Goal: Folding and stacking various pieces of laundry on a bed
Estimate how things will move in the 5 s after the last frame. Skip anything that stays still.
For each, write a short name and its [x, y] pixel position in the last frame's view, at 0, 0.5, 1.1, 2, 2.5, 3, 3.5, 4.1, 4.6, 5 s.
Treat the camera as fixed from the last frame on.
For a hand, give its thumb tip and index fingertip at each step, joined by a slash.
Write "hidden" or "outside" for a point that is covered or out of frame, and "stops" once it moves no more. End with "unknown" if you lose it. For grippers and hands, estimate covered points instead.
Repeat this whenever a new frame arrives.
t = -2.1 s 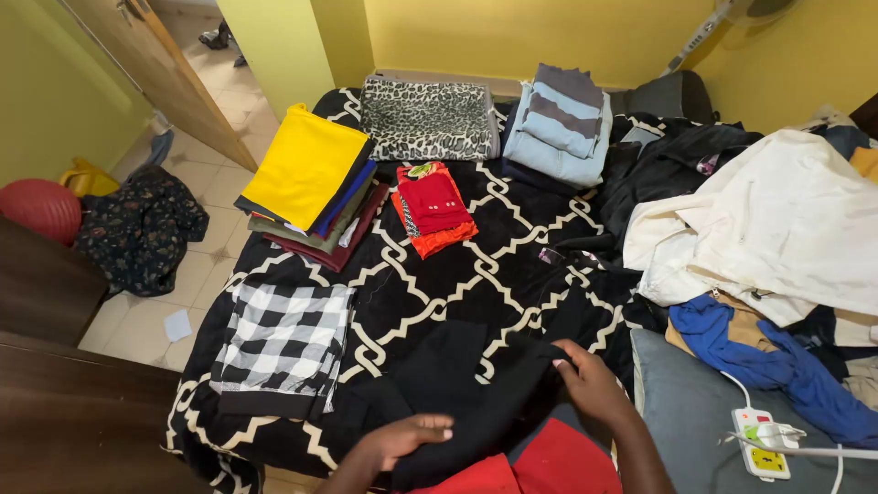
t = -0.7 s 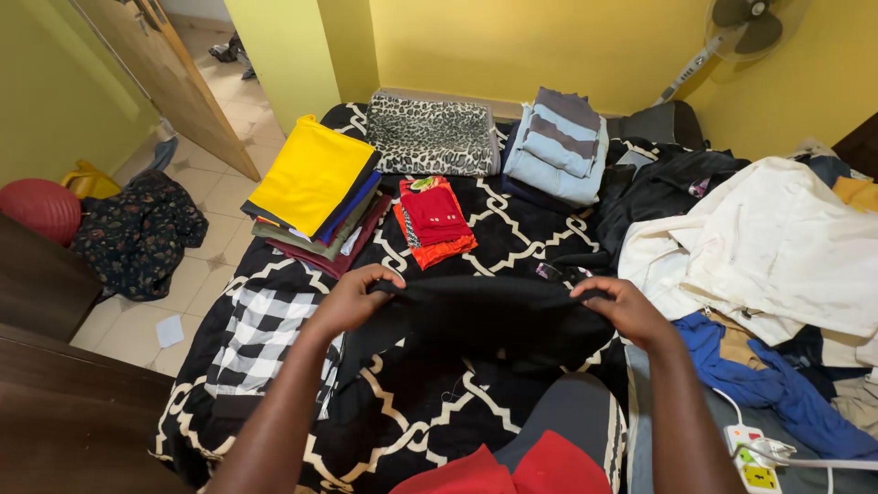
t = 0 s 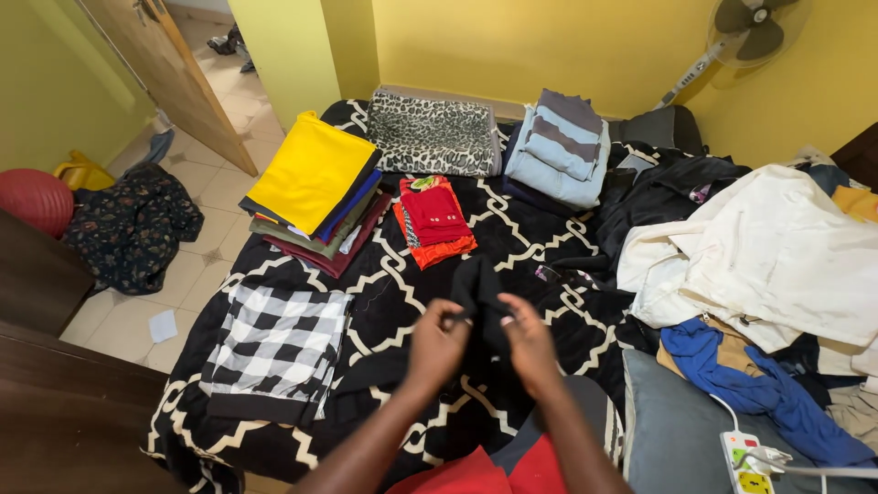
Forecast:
black leggings: [476, 322] [475, 373] [506, 299] [483, 328] [485, 342] [446, 359] [451, 382] [501, 275] [486, 292] [493, 291]
left hand: [468, 323]/[464, 314] [463, 361]/[460, 336] [487, 272]/[480, 244] [499, 299]/[479, 276] [454, 360]/[411, 338] [378, 362]/[329, 351] [320, 344]/[286, 345] [465, 225]/[454, 195] [411, 396]/[406, 370] [535, 394]/[528, 351]
right hand: [505, 322]/[500, 294] [505, 362]/[491, 343] [565, 307]/[558, 286] [483, 354]/[495, 334] [573, 316]/[560, 304] [562, 353]/[554, 339] [606, 406]/[603, 411] [583, 322]/[601, 319] [549, 367]/[553, 360] [550, 342]/[546, 334]

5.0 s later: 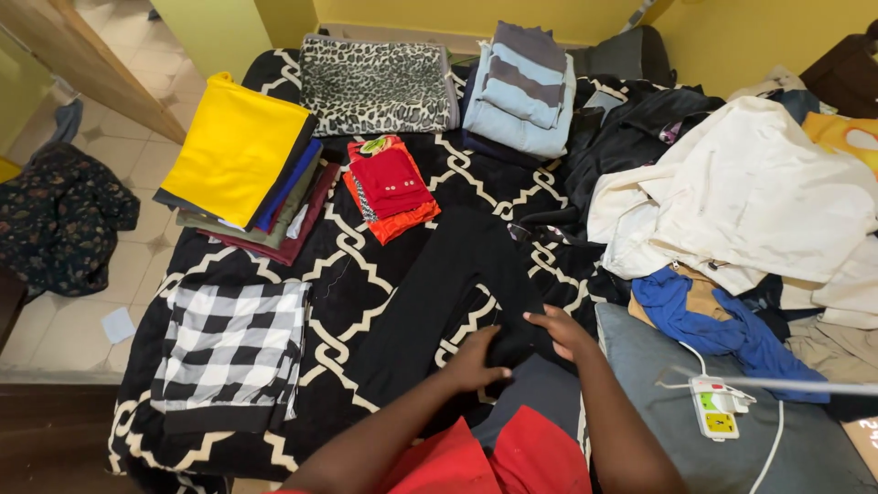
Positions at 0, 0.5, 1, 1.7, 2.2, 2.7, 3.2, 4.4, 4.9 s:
black leggings: [460, 268] [458, 265] [456, 266] [457, 268] [456, 271] [431, 282] [427, 300] stops
left hand: [509, 373]/[500, 327] [514, 346]/[517, 340] [530, 376]/[530, 368] [565, 356]/[582, 364] [530, 365]/[538, 363] [386, 314]/[394, 315] [377, 377]/[384, 358] [368, 379]/[367, 366] [373, 381]/[369, 371]
right hand: [522, 316]/[518, 307] [532, 334]/[528, 326] [568, 303]/[556, 289] [577, 359]/[584, 356] [571, 359]/[571, 355] [425, 326]/[412, 303] [430, 419]/[420, 411] [460, 404]/[453, 397] [434, 427]/[429, 415]

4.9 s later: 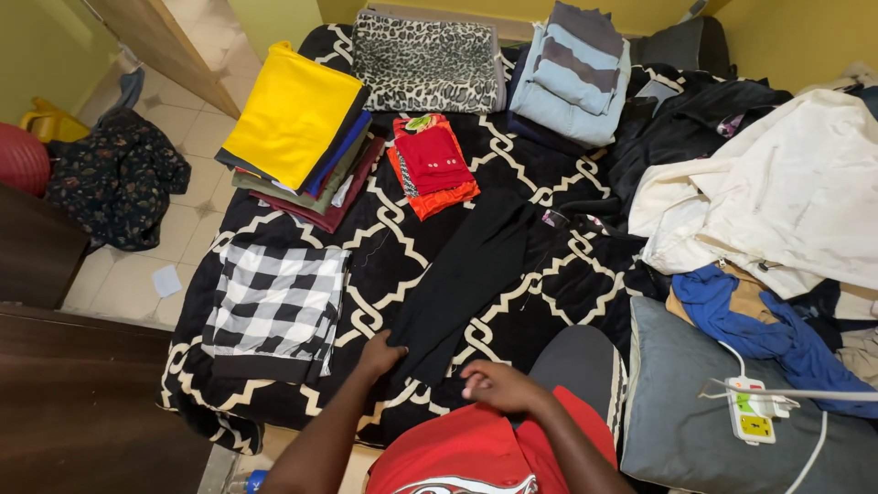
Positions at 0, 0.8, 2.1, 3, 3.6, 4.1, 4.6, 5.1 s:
black leggings: [460, 281] [422, 328] [454, 298] [422, 343] [411, 339] [388, 378] [387, 377] [324, 288]
left hand: [405, 349]/[402, 340] [358, 405]/[368, 400] [428, 319]/[430, 320] [402, 363]/[413, 353] [333, 350]/[386, 337] [285, 303]/[335, 287] [253, 311]/[296, 291] [220, 274]/[263, 252]
right hand: [466, 393]/[461, 383] [415, 402]/[405, 349] [453, 317]/[448, 324] [450, 330]/[429, 338] [453, 312]/[437, 310] [414, 344]/[413, 332] [422, 338]/[413, 341] [513, 332]/[502, 336]

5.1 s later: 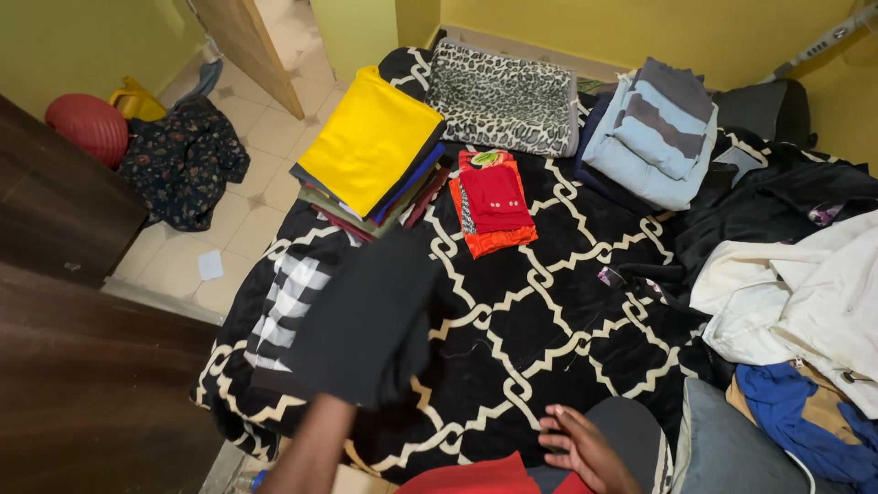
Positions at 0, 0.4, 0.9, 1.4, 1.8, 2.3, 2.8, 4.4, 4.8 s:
black leggings: [368, 322] [332, 161] [367, 157] [379, 145] stops
left hand: [274, 298]/[316, 279] [278, 197]/[317, 183] [307, 159]/[328, 156] [355, 147]/[308, 119] [407, 130]/[392, 104] [419, 146]/[403, 120] [409, 152]/[393, 128] unknown
right hand: [559, 409]/[546, 409] [569, 411]/[556, 414] [559, 410]/[546, 409] [561, 412]/[548, 415] [563, 423]/[548, 415] [570, 416]/[554, 416] [567, 410]/[552, 408] [717, 461]/[712, 450] [804, 438]/[792, 438]

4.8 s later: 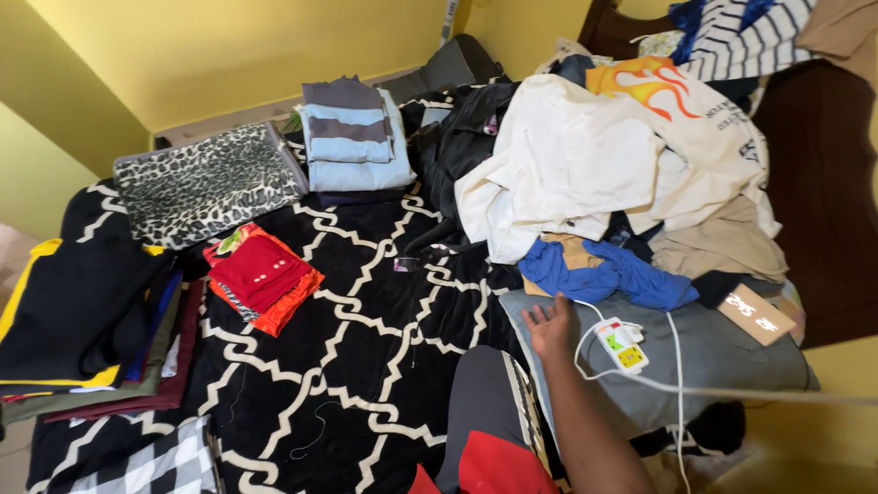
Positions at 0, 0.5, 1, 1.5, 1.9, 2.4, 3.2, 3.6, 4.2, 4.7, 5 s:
blue garment: [604, 277] [604, 277] [588, 272] [439, 377] [365, 470] [332, 348] [376, 395] [411, 406] [384, 400] [339, 435] [340, 439]
right hand: [560, 291]/[563, 293] [581, 279]/[571, 286] [555, 290]/[536, 277] [435, 424]/[406, 479] outside [400, 441]/[397, 423] [393, 415]/[393, 438] [381, 424]/[374, 412] [436, 367]/[434, 369] outside/[396, 462] [434, 421]/[415, 412]

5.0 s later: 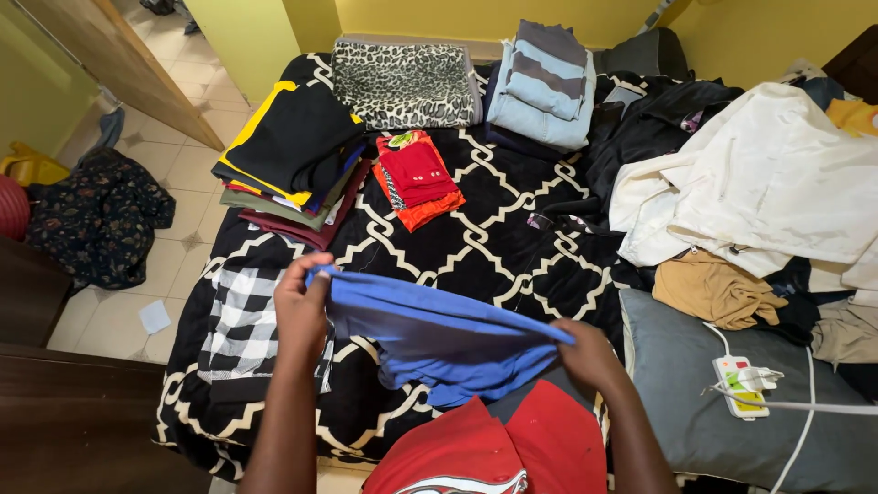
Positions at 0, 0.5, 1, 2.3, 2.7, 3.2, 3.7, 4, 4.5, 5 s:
blue garment: [442, 336] [482, 358] [505, 352] [513, 347] [504, 351] [509, 354] [498, 355] stops
left hand: [325, 275]/[328, 256] [466, 338]/[466, 312] [462, 324]/[467, 320] [460, 327]/[459, 327] [451, 325]/[448, 323] [458, 344]/[452, 334] [446, 340]/[442, 331] [444, 334]/[444, 328] [455, 321]/[461, 315] [450, 320]/[452, 313]
right hand: [561, 350]/[545, 335] [512, 339]/[503, 340] [560, 311]/[547, 344] [584, 302]/[565, 328] [557, 313]/[554, 349] [553, 313]/[554, 349] [547, 318]/[559, 352] [544, 326]/[560, 359] [557, 333]/[570, 365] [557, 327]/[573, 360]

